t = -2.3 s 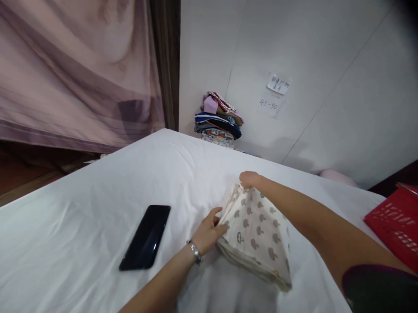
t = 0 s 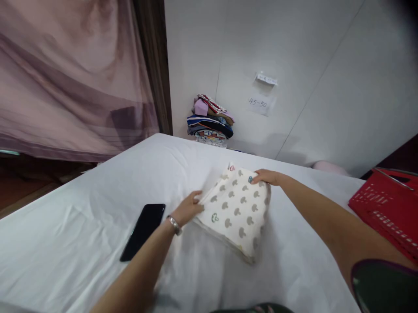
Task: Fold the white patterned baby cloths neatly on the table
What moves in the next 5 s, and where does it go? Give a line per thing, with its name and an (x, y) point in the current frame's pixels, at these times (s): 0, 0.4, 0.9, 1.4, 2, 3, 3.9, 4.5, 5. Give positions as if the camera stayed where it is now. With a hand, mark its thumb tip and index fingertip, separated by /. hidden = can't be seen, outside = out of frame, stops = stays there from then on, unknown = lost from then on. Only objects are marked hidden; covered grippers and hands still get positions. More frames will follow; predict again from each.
white mushroom-patterned baby cloth: (236, 209) (240, 168) (240, 194) (241, 195) (243, 198) (237, 196) stops
left hand: (202, 207)/(203, 192) (207, 187)/(220, 172) (210, 218)/(224, 208) (219, 218)/(226, 208) (211, 200)/(212, 199) (212, 185)/(210, 188) (212, 182)/(209, 190) (213, 209)/(209, 215) (212, 207)/(208, 212)
right hand: (252, 183)/(248, 179) (263, 171)/(261, 163) (275, 202)/(273, 205) (267, 208)/(271, 213) (269, 204)/(268, 192) (247, 209)/(248, 197) (245, 195)/(246, 187) (259, 211)/(258, 202) (274, 215)/(273, 219)

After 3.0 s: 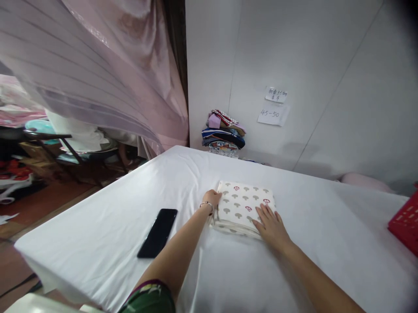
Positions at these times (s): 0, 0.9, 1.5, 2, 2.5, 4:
left hand: (221, 193)/(219, 196) (221, 190)/(218, 198) (220, 217)/(215, 222) (219, 215)/(215, 219) (218, 213)/(214, 217) (221, 204)/(220, 202)
right hand: (254, 220)/(257, 208) (254, 205)/(255, 197) (268, 224)/(268, 214) (284, 229)/(283, 234) (279, 224)/(282, 230) (273, 230)/(266, 209)

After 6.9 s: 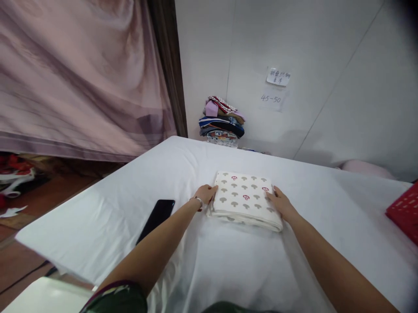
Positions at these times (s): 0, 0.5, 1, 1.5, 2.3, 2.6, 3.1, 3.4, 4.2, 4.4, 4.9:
white mushroom-patterned baby cloth: (244, 197) (253, 202) (251, 203) (252, 204) (252, 202) (251, 205) (251, 204) (251, 204) (252, 205) (251, 204) (248, 205)
left hand: (218, 186)/(214, 193) (230, 188)/(225, 188) (214, 199)/(215, 200) (213, 208)/(216, 203) (222, 211)/(222, 216) (222, 210)/(222, 217) (216, 202)/(218, 205) (216, 205)/(218, 208) (217, 202)/(217, 201) (215, 205)/(215, 204) (214, 204)/(216, 202)

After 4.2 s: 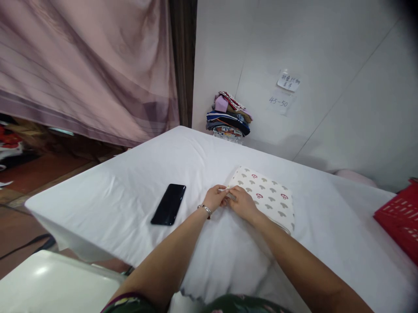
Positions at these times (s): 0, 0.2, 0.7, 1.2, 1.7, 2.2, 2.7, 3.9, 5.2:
left hand: (229, 191)/(227, 190) (225, 194)/(225, 192) (225, 192)/(226, 191) (225, 190)/(226, 190) (224, 191)/(226, 191) (229, 192)/(227, 187) (266, 225)/(273, 215) (278, 231)/(289, 219) (269, 226)/(283, 219)
right hand: (229, 198)/(226, 197) (241, 199)/(237, 198) (273, 230)/(269, 219) (257, 215)/(253, 208) (269, 230)/(262, 214) (295, 239)/(292, 227) (285, 232)/(284, 218) (293, 229)/(291, 216) (293, 198)/(286, 194)

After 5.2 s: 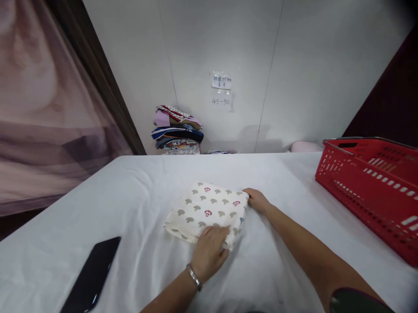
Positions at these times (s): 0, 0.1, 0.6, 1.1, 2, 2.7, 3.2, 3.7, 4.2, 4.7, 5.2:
white mushroom-patterned baby cloth: (208, 213) (209, 214) (216, 215) (217, 216) (217, 218) (215, 218) (214, 216) (212, 216) (216, 223) stops
left hand: (220, 248)/(230, 233) (224, 250)/(233, 236) (237, 252)/(242, 241) (238, 260)/(243, 242) (170, 225)/(172, 224) (172, 222)/(177, 227) (171, 223)/(177, 230) (178, 223)/(178, 230) (175, 222)/(177, 232) (173, 223)/(176, 233) (170, 224)/(174, 234)
right hand: (247, 198)/(241, 195) (249, 197)/(242, 194) (253, 195)/(244, 188) (223, 215)/(220, 202) (206, 230)/(203, 217) (186, 219)/(177, 214) (177, 218)/(177, 220) (178, 221)/(172, 225) (199, 194)/(194, 193) (195, 187)/(195, 189) (193, 193)/(191, 188)

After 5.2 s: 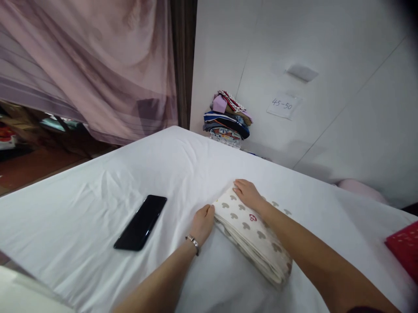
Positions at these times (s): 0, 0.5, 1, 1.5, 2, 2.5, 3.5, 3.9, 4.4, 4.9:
white mushroom-patterned baby cloth: (254, 226) (254, 223) (255, 223) (258, 221) (255, 219) (250, 216) (256, 194) (259, 195) (261, 200) (264, 202)
left hand: (212, 206)/(212, 217) (211, 206)/(213, 216) (212, 208)/(211, 212) (224, 205)/(222, 196) (241, 209)/(236, 194) (241, 209)/(237, 195) unknown
right hand: (236, 186)/(233, 180) (229, 209)/(228, 195) (233, 230)/(230, 213) (246, 273)/(245, 240) (265, 241)/(265, 216) (275, 214)/(276, 203) (288, 188)/(296, 186) (291, 210)/(292, 208) (294, 224)/(294, 217) (291, 235)/(294, 220)

